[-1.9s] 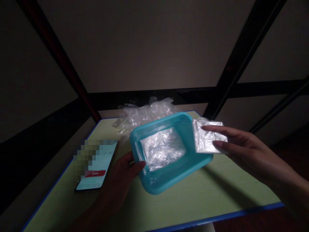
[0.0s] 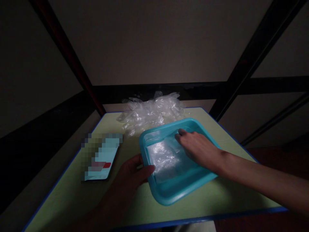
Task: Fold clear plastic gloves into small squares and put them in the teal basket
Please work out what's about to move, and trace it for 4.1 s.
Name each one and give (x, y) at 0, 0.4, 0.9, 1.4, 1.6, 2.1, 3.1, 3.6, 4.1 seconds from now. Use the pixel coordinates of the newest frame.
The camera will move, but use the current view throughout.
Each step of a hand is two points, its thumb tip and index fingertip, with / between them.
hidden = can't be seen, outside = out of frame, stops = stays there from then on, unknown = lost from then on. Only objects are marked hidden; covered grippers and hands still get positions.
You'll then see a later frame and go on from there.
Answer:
teal plastic basket: (179, 160) (179, 160) (181, 161) (182, 161) (182, 161) (183, 161) (178, 158) (110, 114) (104, 109)
left hand: (158, 165)/(158, 158) (159, 165)/(159, 158) (161, 165)/(160, 158) (161, 166)/(160, 158) (162, 166)/(161, 159) (162, 166)/(160, 159) (149, 162)/(148, 156) (92, 128)/(93, 123) (91, 110)/(95, 111)
right hand: (187, 142)/(179, 142) (186, 144)/(179, 145) (190, 153)/(180, 146) (187, 158)/(168, 143) (189, 157)/(168, 146) (181, 146)/(173, 146) (183, 134)/(175, 129) (186, 128)/(181, 126) (171, 145)/(166, 148)

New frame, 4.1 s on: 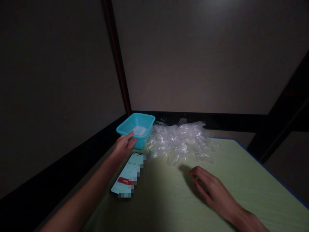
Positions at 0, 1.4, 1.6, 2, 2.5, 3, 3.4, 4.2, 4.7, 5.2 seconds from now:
clear plastic glove: hidden hidden hidden (188, 158) (190, 197) (204, 210) (196, 208) (197, 209) (200, 212) (204, 215)
left hand: (129, 129)/(131, 129) (180, 162)/(180, 160) (185, 160)/(184, 157) (186, 170)/(193, 155) outside (176, 172)/(174, 161) (179, 175)/(174, 168) (164, 178)/(169, 166) (180, 193)/(185, 195) (189, 212)/(189, 187)
right hand: (195, 179)/(189, 181) (191, 187)/(188, 192) (191, 187)/(187, 192) (195, 175)/(194, 177) (197, 184)/(194, 163) (200, 187)/(191, 166) (192, 205)/(185, 173) (225, 170)/(222, 157) (200, 184)/(194, 188) (222, 200)/(233, 216)

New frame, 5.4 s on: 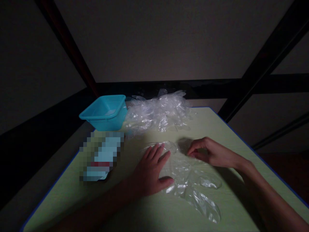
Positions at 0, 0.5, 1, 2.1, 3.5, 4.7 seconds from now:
clear plastic glove: (181, 174) (184, 182) (182, 182) (177, 181) (172, 175) (171, 175)
left hand: (170, 182)/(170, 154) (174, 197)/(174, 161) (167, 170)/(166, 154) (158, 184)/(159, 155) (145, 191)/(150, 165) (145, 205)/(156, 194)
right hand: (191, 155)/(188, 161) (181, 154)/(173, 151) (175, 152)/(167, 146) (186, 175)/(179, 148) (198, 198)/(189, 167) (184, 189)/(186, 196)

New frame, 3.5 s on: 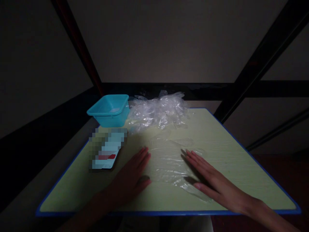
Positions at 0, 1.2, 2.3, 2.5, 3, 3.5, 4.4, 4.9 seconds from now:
left hand: (147, 179)/(151, 156) (148, 189)/(157, 181) (149, 185)/(157, 180) (159, 163)/(164, 158) (162, 158)/(165, 155) (158, 151)/(159, 152) (158, 152)/(162, 150) (159, 152)/(162, 150)
right hand: (193, 184)/(186, 157) (181, 174)/(183, 181) (192, 205)/(175, 167) (179, 142)/(173, 135) (169, 134)/(170, 131) (172, 141)/(172, 143) (171, 155)/(167, 149) (171, 165)/(166, 149)

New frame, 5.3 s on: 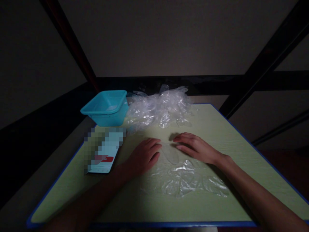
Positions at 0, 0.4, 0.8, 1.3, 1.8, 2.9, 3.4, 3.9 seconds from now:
clear plastic glove: (176, 170) (178, 169) (178, 169) (176, 177) (175, 171) (189, 181) (189, 187) (191, 193)
left hand: (158, 153)/(163, 149) (165, 178)/(173, 151) (166, 179)/(171, 153) (160, 182)/(163, 154) (148, 180)/(157, 157) (164, 201)/(173, 178) (167, 191)/(172, 186) (167, 191)/(173, 187)
right hand: (177, 148)/(172, 146) (190, 135)/(185, 136) (189, 136)/(186, 139) (184, 144)/(180, 144) (150, 218)/(142, 190) outside/(208, 204) (222, 230)/(203, 209) (229, 222)/(211, 198)

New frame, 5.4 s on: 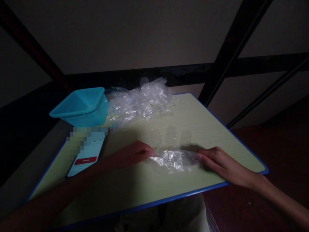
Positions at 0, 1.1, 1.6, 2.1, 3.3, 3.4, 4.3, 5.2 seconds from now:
clear plastic glove: (174, 156) (172, 149) (171, 148) (171, 149) (169, 146) stops
left hand: (155, 154)/(150, 163) (158, 141)/(154, 151) (159, 143)/(154, 151) unknown
right hand: (196, 155)/(201, 169) (187, 145)/(190, 150) (186, 144)/(187, 145) (187, 143)/(188, 143) (170, 195)/(168, 159) (171, 195)/(168, 159) (195, 195)/(193, 159) (169, 150)/(169, 135)

